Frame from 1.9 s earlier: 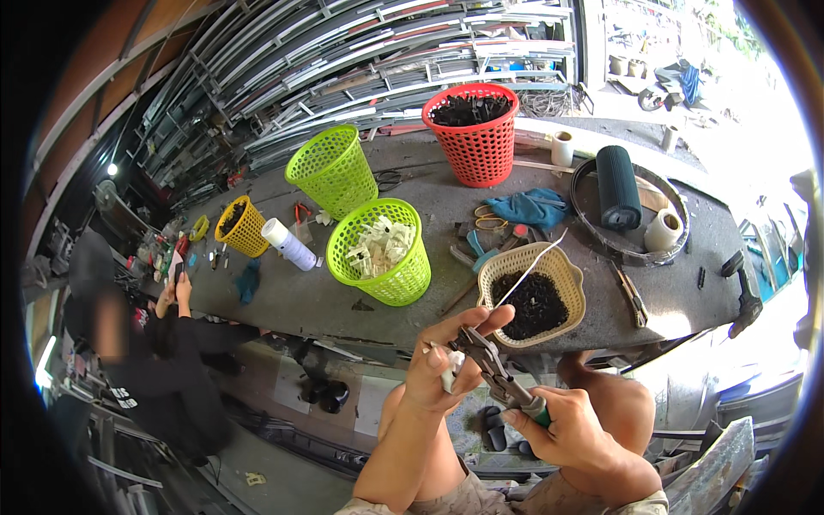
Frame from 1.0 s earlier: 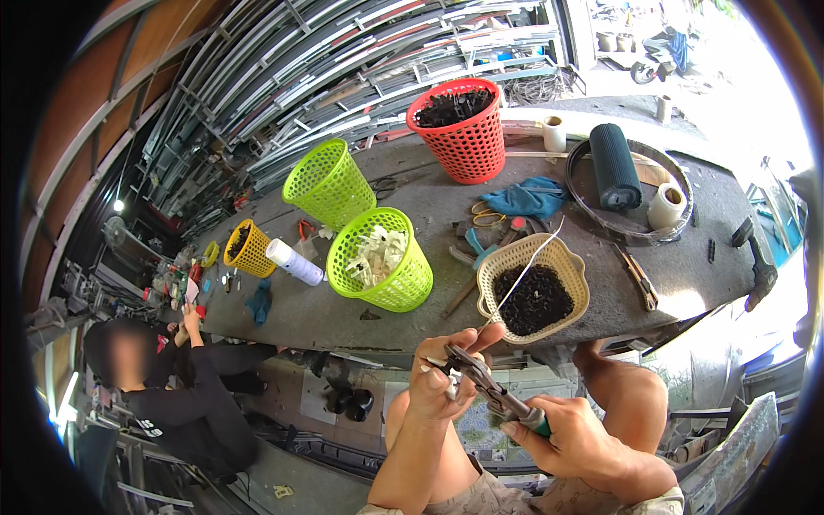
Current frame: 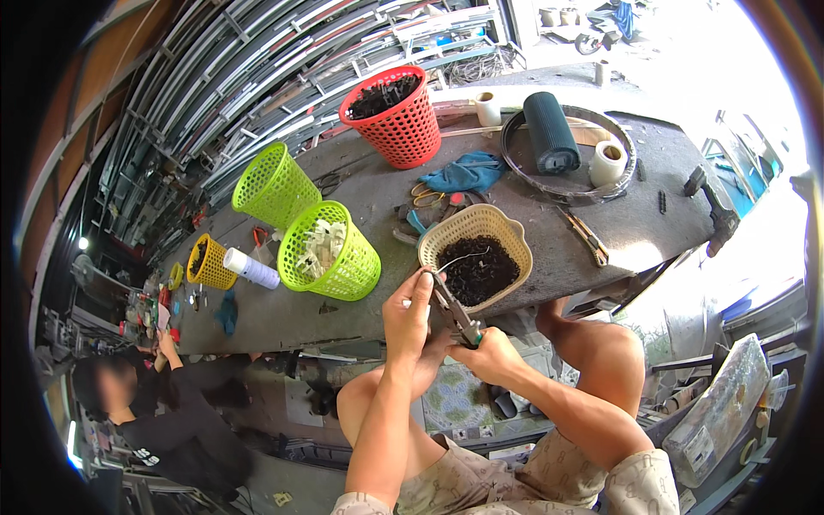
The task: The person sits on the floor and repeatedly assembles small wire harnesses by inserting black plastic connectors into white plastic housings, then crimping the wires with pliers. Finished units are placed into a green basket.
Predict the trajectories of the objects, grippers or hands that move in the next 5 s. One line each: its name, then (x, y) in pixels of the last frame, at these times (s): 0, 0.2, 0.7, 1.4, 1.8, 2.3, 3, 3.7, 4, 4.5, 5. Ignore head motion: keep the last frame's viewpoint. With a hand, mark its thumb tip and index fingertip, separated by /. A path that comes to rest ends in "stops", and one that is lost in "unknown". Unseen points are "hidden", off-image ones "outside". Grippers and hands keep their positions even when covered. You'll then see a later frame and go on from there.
green-handled pliers: (455, 310) (449, 318) (449, 314) (450, 317) (449, 314) (448, 312) (447, 311) (502, 267) (562, 230) (561, 246) (561, 246)
white plastic housing: (407, 303) (405, 309) (402, 320) hidden hidden hidden hidden hidden (414, 298) stops
left hand: (424, 277)/(434, 274) (421, 282)/(423, 284) (372, 286)/(402, 287) (408, 257)/(427, 267) (406, 260)/(438, 276) (403, 255)/(438, 276) (407, 259)/(435, 274) (391, 262)/(415, 275) (397, 294)/(418, 297) (425, 319)/(443, 316) (429, 323)/(452, 314)
right hand: (447, 351)/(461, 360) (456, 359)/(469, 365) (454, 351)/(471, 361) (457, 353)/(473, 359) (454, 354)/(469, 361) (452, 354)/(466, 364) (448, 350)/(465, 364) (507, 310)/(515, 320) (559, 252)/(582, 247) (468, 334)/(472, 316) (453, 355)/(452, 340)

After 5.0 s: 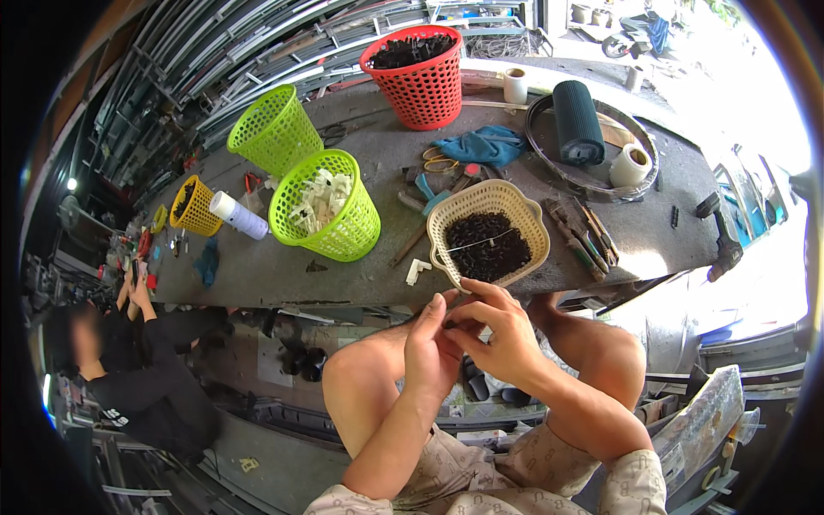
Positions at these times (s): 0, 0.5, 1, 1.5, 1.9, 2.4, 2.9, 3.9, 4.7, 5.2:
white plastic housing: (417, 270) (417, 270) (417, 270) (417, 270) (419, 268) (396, 270) (463, 319) (456, 318) (471, 332) (466, 329)
small black connector: (449, 324) (439, 327) (440, 332) (464, 324) (481, 318) (518, 286) (480, 316) (471, 326) (476, 339) (476, 333)
left hand: (434, 299)/(458, 292) (411, 306)/(435, 284) (402, 347)/(427, 269) (440, 321)/(450, 291) (413, 281)/(414, 271) (403, 272)/(395, 261) (441, 330)/(445, 299) (437, 321)/(463, 310) (450, 323)/(476, 322) (453, 326)/(474, 320)
right hand: (455, 337)/(456, 320) (445, 343)/(444, 321) (446, 346)/(451, 323) (463, 358)/(463, 339) (483, 330)/(490, 310) (513, 304)/(527, 277) (480, 331)/(493, 304) (474, 331)/(477, 310) (475, 351)/(482, 320) (477, 336)/(482, 317)

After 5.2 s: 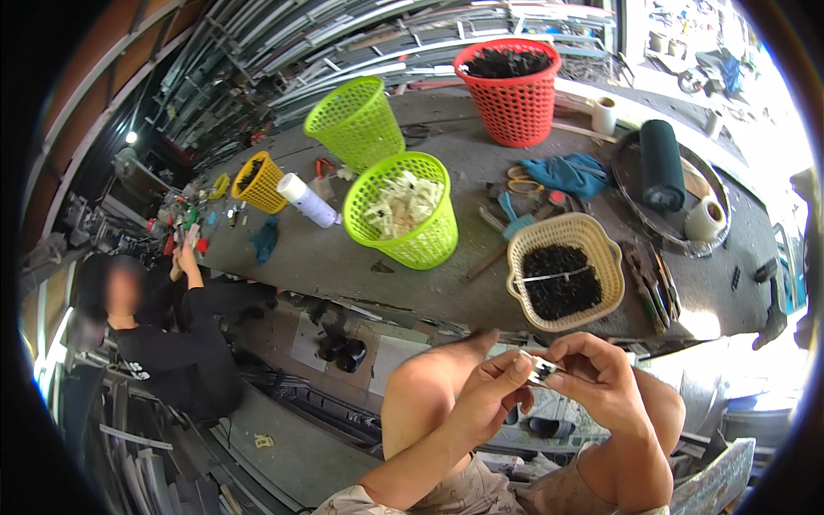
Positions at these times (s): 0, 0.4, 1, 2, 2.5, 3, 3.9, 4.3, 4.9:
thin metal wire: (556, 276) (556, 276) (556, 276) (556, 276) (577, 253) (605, 221) (586, 325) (577, 327) (622, 314)
white plastic housing: (537, 368) (385, 222) hidden hidden hidden hidden hidden hidden hidden
white plastic housing: hidden hidden hidden (393, 187) (475, 286) stops
small black connector: hidden hidden hidden hidden hidden hidden (532, 309) (540, 317) (480, 385)
left hand: (522, 361)/(543, 358) (407, 228)/(401, 219) (419, 207)/(418, 201) (384, 189)/(394, 186) (472, 296)/(470, 283) (524, 289)/(529, 283) (533, 316)/(532, 302) (533, 323)/(534, 307) (427, 384)/(519, 320)
right hand: (546, 377)/(553, 358) (564, 353)/(572, 328) (619, 299)/(620, 290) (597, 282)/(597, 271) (538, 290)/(538, 282) (602, 229)/(602, 217) (583, 326)/(575, 313) (578, 332)/(575, 325) (528, 405)/(529, 379)

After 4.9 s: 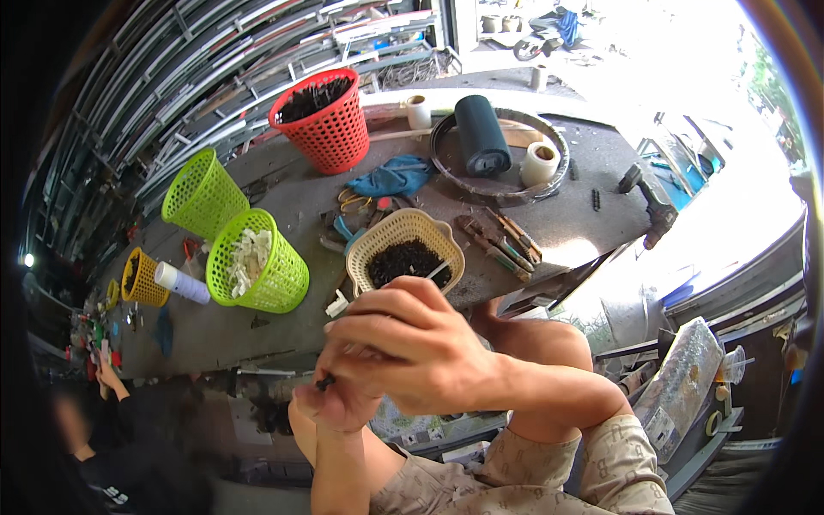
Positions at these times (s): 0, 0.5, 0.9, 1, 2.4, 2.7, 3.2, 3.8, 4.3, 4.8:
green-handled pliers: (494, 246) (494, 246) (493, 237) (504, 230) (381, 376) (377, 374) (386, 327) (390, 307) (390, 306) (484, 224)
thin metal wire: (425, 279) (229, 359) (297, 257) (304, 245) (365, 250) (360, 250) (376, 242) (397, 255) (398, 259) (399, 266)
small black connector: (324, 381) hidden hidden hidden (312, 358) (311, 355) (338, 293) hidden hidden hidden
left hand: (289, 396)/(346, 320) (222, 433)/(210, 376) (233, 362)/(268, 301) (239, 326)/(288, 268) (297, 371)/(333, 309) (301, 368)/(328, 308) (333, 306)/(358, 268) (344, 245)/(372, 268) (345, 254)/(370, 263) (319, 264)/(347, 266)
right hand: (371, 385)/(349, 362) (486, 243)/(492, 223) (509, 273)/(524, 244) (509, 255)/(519, 247) (398, 427)/(441, 424) (391, 424)/(431, 415) (375, 382)/(405, 379) (391, 355)/(408, 364) (389, 351)/(407, 361) (476, 251)/(500, 261)

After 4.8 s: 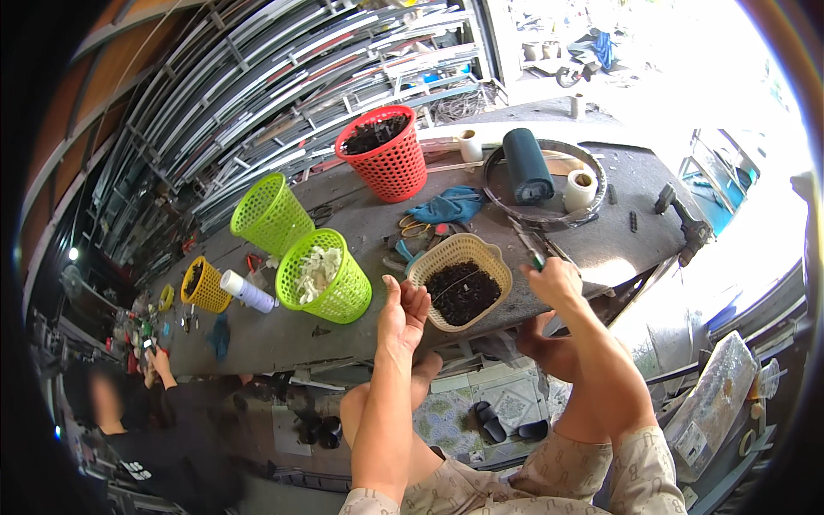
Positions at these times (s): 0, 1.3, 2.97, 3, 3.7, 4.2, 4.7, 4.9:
white plastic housing: hidden hidden (323, 262) (333, 268) (419, 326) (420, 327) (423, 332) (429, 334)
small black connector: hidden hidden (467, 293) (463, 293) (432, 328) (432, 329) (433, 332) (435, 337)
left hand: (383, 279)/(408, 282) (423, 309)/(443, 295) (322, 266)/(317, 251) (334, 275)/(327, 259) (401, 335)/(399, 323) (408, 338)/(400, 327) (409, 339)/(404, 329) (412, 341)/(407, 330)
right hand: (523, 271)/(544, 281) (453, 339)/(450, 319) (467, 303)/(472, 284) (462, 306)/(467, 287) (442, 337)/(438, 313) (438, 339)/(433, 318) (436, 344)/(435, 320) (435, 346)/(435, 324)

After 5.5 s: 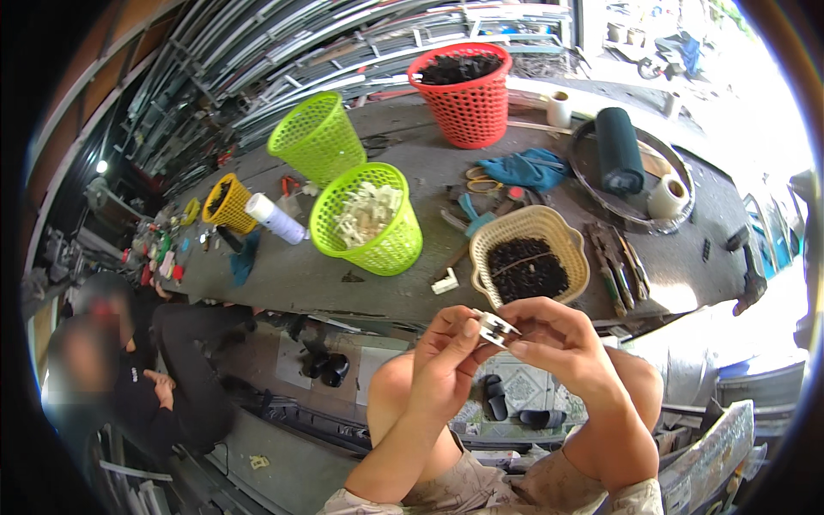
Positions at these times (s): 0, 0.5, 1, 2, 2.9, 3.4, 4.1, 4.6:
thin metal wire: (520, 261) (520, 261) (520, 261) (555, 245) (545, 279) (523, 309) (528, 308) (534, 331)
white plastic housing: (496, 330) (468, 311) hidden hidden hidden hidden hidden hidden
small black connector: (498, 333) (474, 319) hidden hidden hidden hidden hidden hidden
small black connector: hidden hidden hidden hidden (475, 260) (486, 295) (498, 298) (496, 326)
left hand: (470, 329)/(475, 319) (443, 299)/(438, 289) (429, 255)/(426, 244) (494, 254)/(497, 250) (459, 259)/(470, 251) (470, 290)/(477, 294) (484, 302)/(485, 297) (470, 313)/(528, 286)
right hand: (511, 345)/(503, 315) (517, 336)/(515, 310) (608, 254)/(608, 241) (552, 215)/(553, 210) (551, 287)/(553, 279) (521, 312)/(517, 301) (522, 310)/(517, 300) (531, 331)/(520, 312)

